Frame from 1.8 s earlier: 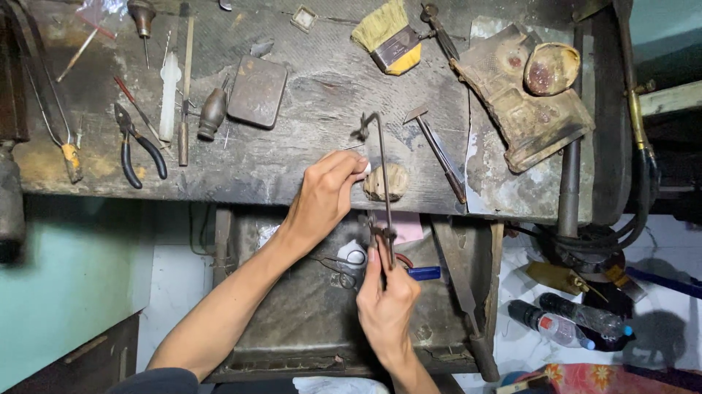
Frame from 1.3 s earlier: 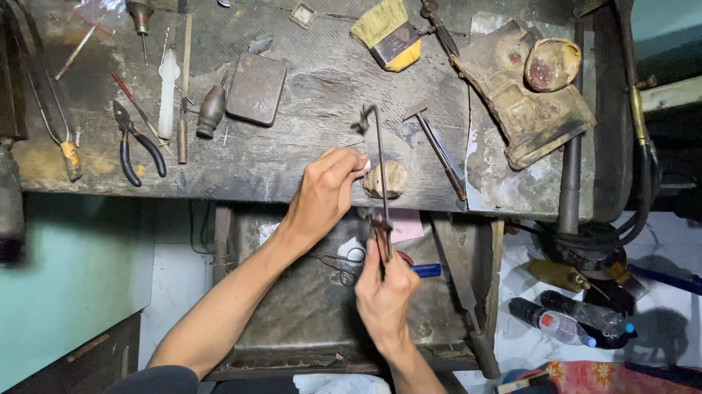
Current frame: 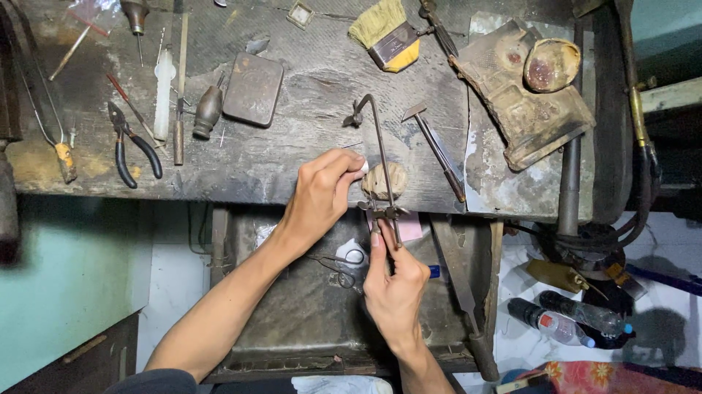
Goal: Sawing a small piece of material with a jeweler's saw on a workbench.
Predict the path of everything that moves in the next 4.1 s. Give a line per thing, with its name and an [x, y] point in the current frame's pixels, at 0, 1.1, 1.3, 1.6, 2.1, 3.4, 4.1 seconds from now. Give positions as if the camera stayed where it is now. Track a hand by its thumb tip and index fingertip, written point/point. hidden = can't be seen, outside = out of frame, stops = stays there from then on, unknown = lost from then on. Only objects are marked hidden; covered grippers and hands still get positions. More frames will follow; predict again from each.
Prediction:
jeweler's saw: [386, 177] [379, 180] [385, 200] [387, 189] [383, 185] [379, 186] [386, 189]
right hand: [378, 241]/[381, 220] [372, 239]/[376, 221] [374, 259]/[372, 252] [379, 250]/[380, 235] [378, 247]/[381, 226] [373, 244]/[374, 226] [381, 250]/[380, 234]

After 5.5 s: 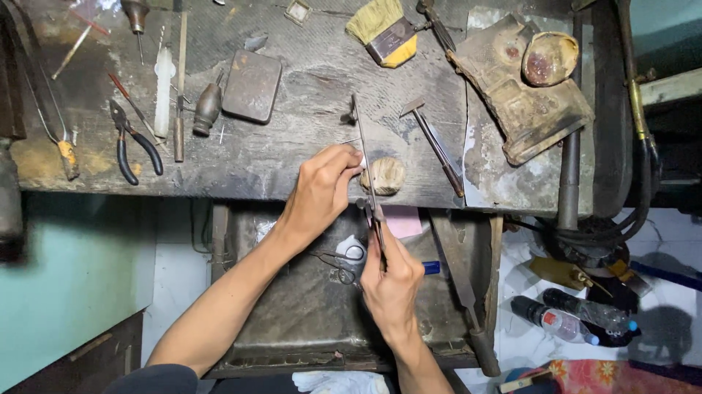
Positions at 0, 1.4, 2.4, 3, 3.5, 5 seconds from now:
jeweler's saw: [367, 175] [359, 182] [364, 174] [375, 185] [368, 178] [382, 200]
left hand: [353, 164]/[358, 165] [348, 164]/[343, 179] [352, 167]/[354, 166] stops
right hand: [375, 238]/[379, 217] [373, 244]/[375, 217] [372, 236]/[375, 210] [378, 244]/[380, 227] [374, 241]/[377, 221] [375, 258]/[374, 269]

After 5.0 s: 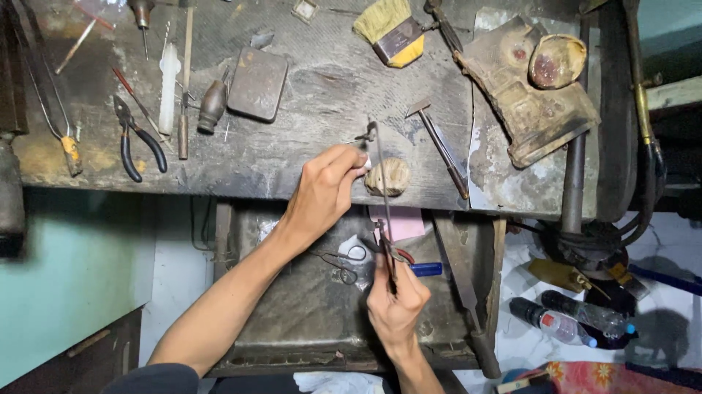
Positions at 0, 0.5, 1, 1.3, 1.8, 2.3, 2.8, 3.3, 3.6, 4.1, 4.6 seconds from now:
jeweler's saw: [387, 201] [387, 185] [383, 182] [379, 195] [376, 195] [374, 193] [408, 203] [436, 205] [444, 205] [458, 203] [460, 202]
left hand: [358, 165]/[361, 170] [360, 166]/[361, 168] [359, 165]/[361, 168] [357, 166]/[361, 168] [357, 167]/[360, 173] [355, 166]/[358, 174] [362, 166]/[363, 163] [363, 169]/[364, 153] [365, 168]/[371, 153] [373, 171]/[364, 164] [381, 177]/[375, 165]
right hand: [379, 260]/[377, 270] [382, 241]/[383, 224] [378, 241]/[379, 222] [377, 254]/[380, 234] [375, 253]/[382, 229] [375, 249]/[382, 225] [388, 258]/[378, 267] [400, 259]/[415, 242] [403, 258]/[415, 242] [414, 256]/[426, 239] [414, 260]/[427, 243]

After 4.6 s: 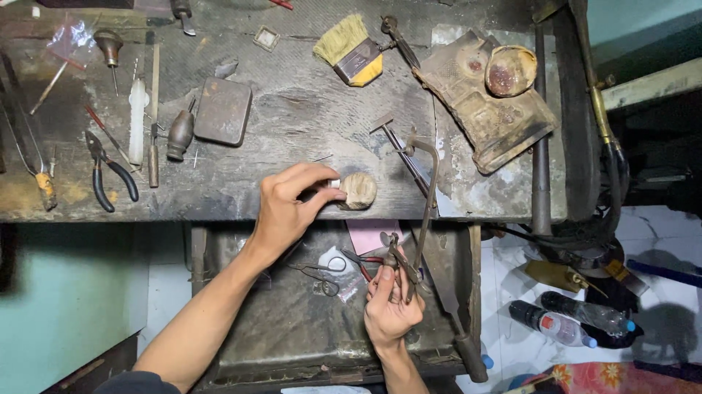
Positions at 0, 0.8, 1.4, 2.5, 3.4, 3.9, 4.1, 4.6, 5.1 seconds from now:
jeweler's saw: [428, 210] [470, 167] [499, 138] [503, 142] [493, 145] [487, 157] [454, 179] [358, 195] [338, 186]
small silver ring: [336, 183] [345, 193] [356, 201] [361, 207] [361, 206] [340, 189] [334, 178] stops
left hand: [344, 192]/[338, 180] [342, 200]/[342, 187] [351, 207]/[355, 187] [356, 211]/[358, 199] [356, 210]/[355, 179] [344, 194]/[339, 183] [339, 187]/[329, 185] [335, 188]/[332, 179] [329, 185]/[331, 185]
right hand: [387, 270]/[399, 252] [377, 234]/[386, 215] [365, 208]/[394, 195] [366, 217]/[398, 200] [367, 215]/[400, 200] [379, 220]/[403, 205] [383, 242]/[410, 208] [362, 258]/[359, 238] [349, 244]/[347, 221]

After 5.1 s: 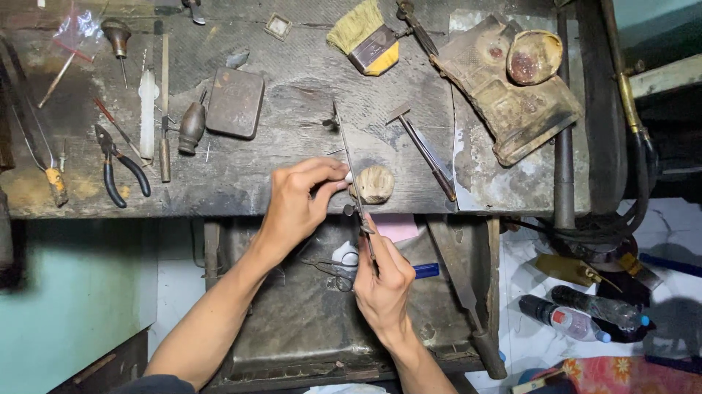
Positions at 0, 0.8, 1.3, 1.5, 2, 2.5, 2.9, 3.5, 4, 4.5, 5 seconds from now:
jeweler's saw: [353, 181] [352, 181] [341, 186] [340, 186] [352, 213] [349, 178] [348, 181] [355, 193] [354, 192] [360, 200] [366, 191]
left hand: [344, 180]/[346, 180] [343, 179]/[344, 181] [332, 178]/[328, 192] [330, 180]/[332, 191] [340, 180]/[336, 189] [341, 181]/[344, 181] [341, 180]/[343, 180] [341, 178]/[343, 182] [341, 179]/[344, 182] [341, 179]/[344, 181] [342, 178]/[348, 172]
right hand: [365, 241]/[364, 217] [364, 240]/[363, 216] [359, 243]/[361, 216] [359, 242]/[361, 216] [372, 277]/[372, 251] [362, 238]/[364, 210] [363, 241]/[365, 213] [363, 252]/[367, 225] [362, 255]/[364, 231] [365, 261]/[367, 238] [372, 258]/[374, 240]

